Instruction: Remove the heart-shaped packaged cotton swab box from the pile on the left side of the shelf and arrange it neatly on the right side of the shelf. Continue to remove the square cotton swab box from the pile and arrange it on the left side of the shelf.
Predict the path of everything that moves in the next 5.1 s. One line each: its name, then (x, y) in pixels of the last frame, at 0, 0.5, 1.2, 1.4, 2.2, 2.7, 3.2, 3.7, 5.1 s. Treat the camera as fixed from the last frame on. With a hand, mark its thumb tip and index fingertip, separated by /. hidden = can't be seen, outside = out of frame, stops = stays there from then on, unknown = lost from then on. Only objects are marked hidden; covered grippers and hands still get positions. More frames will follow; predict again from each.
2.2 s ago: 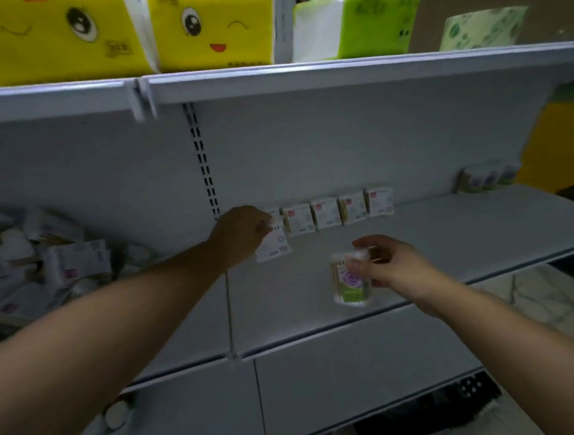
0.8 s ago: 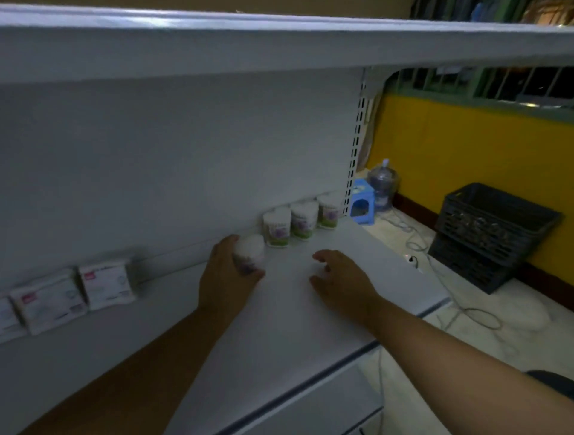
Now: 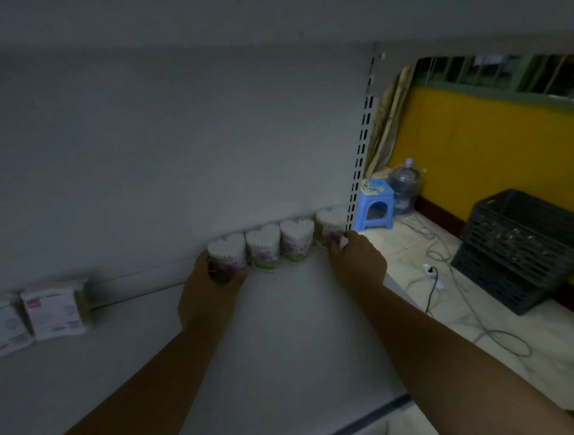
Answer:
left hand: (246, 267)/(218, 249) (248, 268)/(217, 254) (231, 295)/(206, 268) (144, 371)/(143, 310) unknown
right hand: (334, 235)/(344, 243) (288, 254)/(311, 254) (300, 286)/(309, 281) (222, 348)/(233, 351) unknown

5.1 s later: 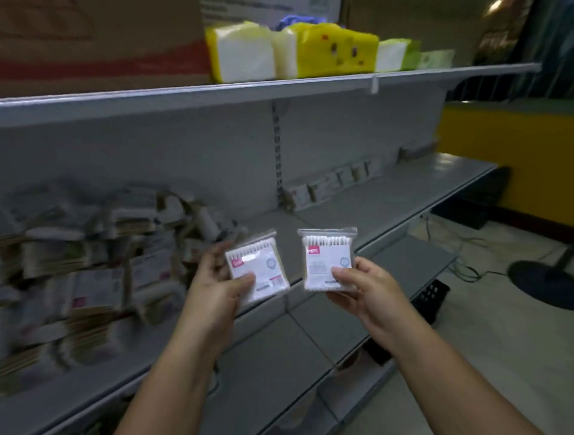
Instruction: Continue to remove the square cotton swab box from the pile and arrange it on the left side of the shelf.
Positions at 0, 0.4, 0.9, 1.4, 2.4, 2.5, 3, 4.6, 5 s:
square cotton swab pack: (257, 267) (344, 229) (361, 192) (342, 182) hidden hidden hidden hidden (337, 183)
square cotton swab pack: (327, 261) (396, 229) (397, 198) (357, 182) (352, 178) stops
square cotton swab pack: hidden hidden hidden hidden hidden hidden hidden (7, 189) (185, 231)
square cotton swab pack: hidden hidden hidden hidden hidden hidden hidden (73, 201) (250, 229)
left hand: (254, 280)/(242, 245) (346, 236)/(327, 210) (356, 193)/(350, 186) (333, 189)/(332, 180) (344, 176)/(327, 155) (325, 184)/(307, 162) (172, 353)/(105, 334) (44, 199)/(17, 175) (191, 239)/(196, 227)
right hand: (329, 272)/(325, 262) (397, 235)/(396, 226) (397, 202)/(410, 201) (363, 184)/(358, 169) (359, 184)/(348, 175) (349, 190)/(334, 180) (238, 250)/(202, 233) (90, 224)/(100, 175) (249, 247)/(268, 212)

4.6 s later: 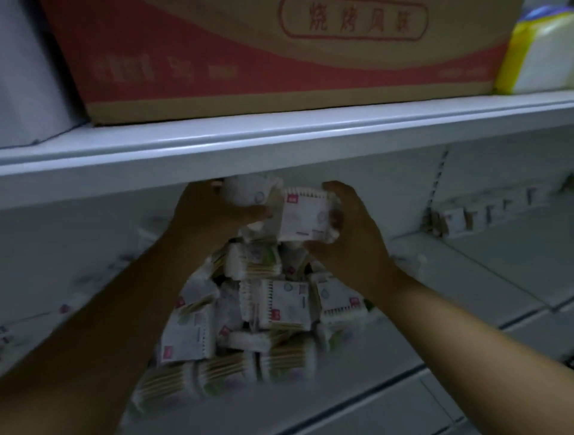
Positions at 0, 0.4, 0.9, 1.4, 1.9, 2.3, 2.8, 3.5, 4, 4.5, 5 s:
square cotton swab pack: (251, 196) (392, 262) (568, 286) outside (545, 209) (531, 205) stops
square cotton swab pack: (307, 215) (484, 275) outside outside outside (533, 200) (538, 197) stops
left hand: (283, 210)/(249, 180) (401, 271)/(409, 258) outside/(566, 287) outside/(569, 232) (549, 214)/(543, 211) (537, 209)/(521, 196) (567, 213)/(541, 205) (566, 222)/(546, 217) outside/(505, 368) outside/(296, 434) outside
right hand: (302, 238)/(318, 187) (491, 299)/(495, 252) outside outside outside (541, 202)/(538, 193) (542, 198)/(538, 180) outside (544, 294)/(499, 269) (363, 327)/(322, 306) (189, 332)/(163, 322)

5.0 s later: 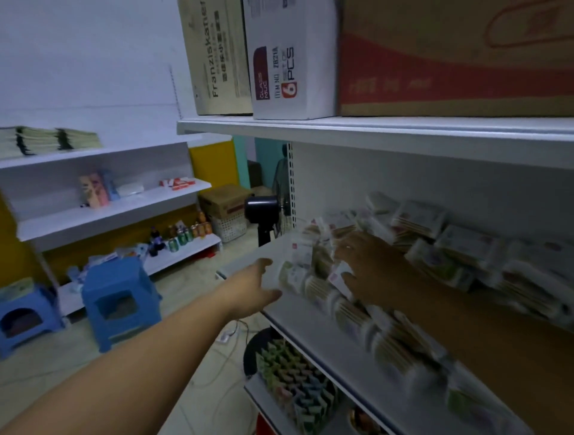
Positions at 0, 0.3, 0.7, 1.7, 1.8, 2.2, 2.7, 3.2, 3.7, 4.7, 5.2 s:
square cotton swab pack: (301, 254) (301, 254) (301, 252) (370, 266) (438, 329) hidden hidden outside outside hidden hidden
square cotton swab pack: hidden (321, 225) (325, 219) (436, 315) (573, 422) hidden hidden hidden hidden hidden hidden
left hand: (282, 289)/(271, 256) (290, 249)/(286, 228) (296, 246)/(289, 238) (372, 249)/(381, 244) (450, 305)/(452, 300) unknown
right hand: (342, 267)/(336, 252) (327, 235)/(330, 228) (319, 225)/(331, 217) (455, 321)/(472, 282) outside unknown

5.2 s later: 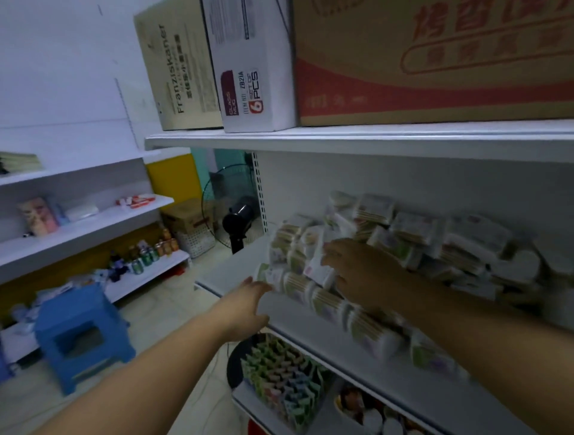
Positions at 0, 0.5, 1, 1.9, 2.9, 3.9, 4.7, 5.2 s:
square cotton swab pack: (291, 233) (283, 224) (296, 221) (392, 241) hidden outside hidden hidden
square cotton swab pack: (413, 226) (413, 226) (415, 221) (510, 296) hidden hidden hidden hidden
left hand: (271, 310)/(272, 281) (280, 238)/(277, 221) (298, 217)/(293, 214) (386, 226)/(393, 212) outside outside outside outside/(356, 349)
right hand: (336, 276)/(324, 261) (322, 220)/(326, 217) (365, 205)/(409, 201) (495, 306)/(512, 284) unknown

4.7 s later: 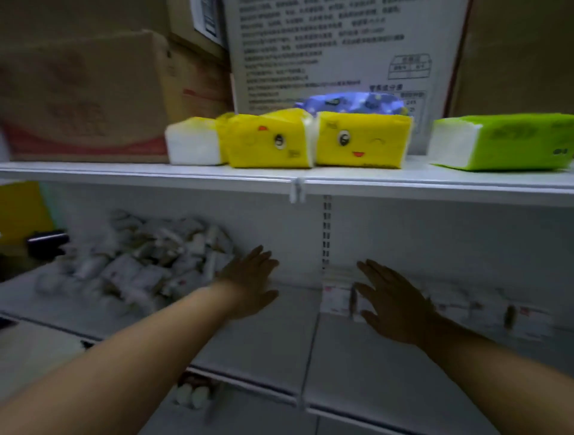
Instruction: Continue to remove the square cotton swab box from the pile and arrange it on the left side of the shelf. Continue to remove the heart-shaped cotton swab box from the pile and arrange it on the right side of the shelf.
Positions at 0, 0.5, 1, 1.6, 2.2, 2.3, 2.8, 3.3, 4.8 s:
heart-shaped cotton swab box: (46, 282) (46, 282) (46, 282) (48, 282) (31, 274) (32, 273) (17, 269) (26, 304) outside
heart-shaped cotton swab box: (64, 285) (64, 285) (64, 285) (67, 284) (40, 281) (43, 276) (34, 255) (12, 307) outside
left hand: (280, 285)/(278, 252) (1, 334)/(12, 294) (15, 308)/(24, 280) (45, 288)/(56, 267) (34, 281)/(41, 263) (33, 281)/(41, 266) (24, 282)/(22, 263) (16, 328)/(30, 295) outside
right hand: (365, 321)/(364, 297) (95, 304)/(92, 271) (41, 299)/(49, 284) (65, 301)/(75, 282) (37, 287)/(54, 273) (39, 282)/(59, 267) (39, 252)/(49, 243) (25, 298)/(46, 288) outside

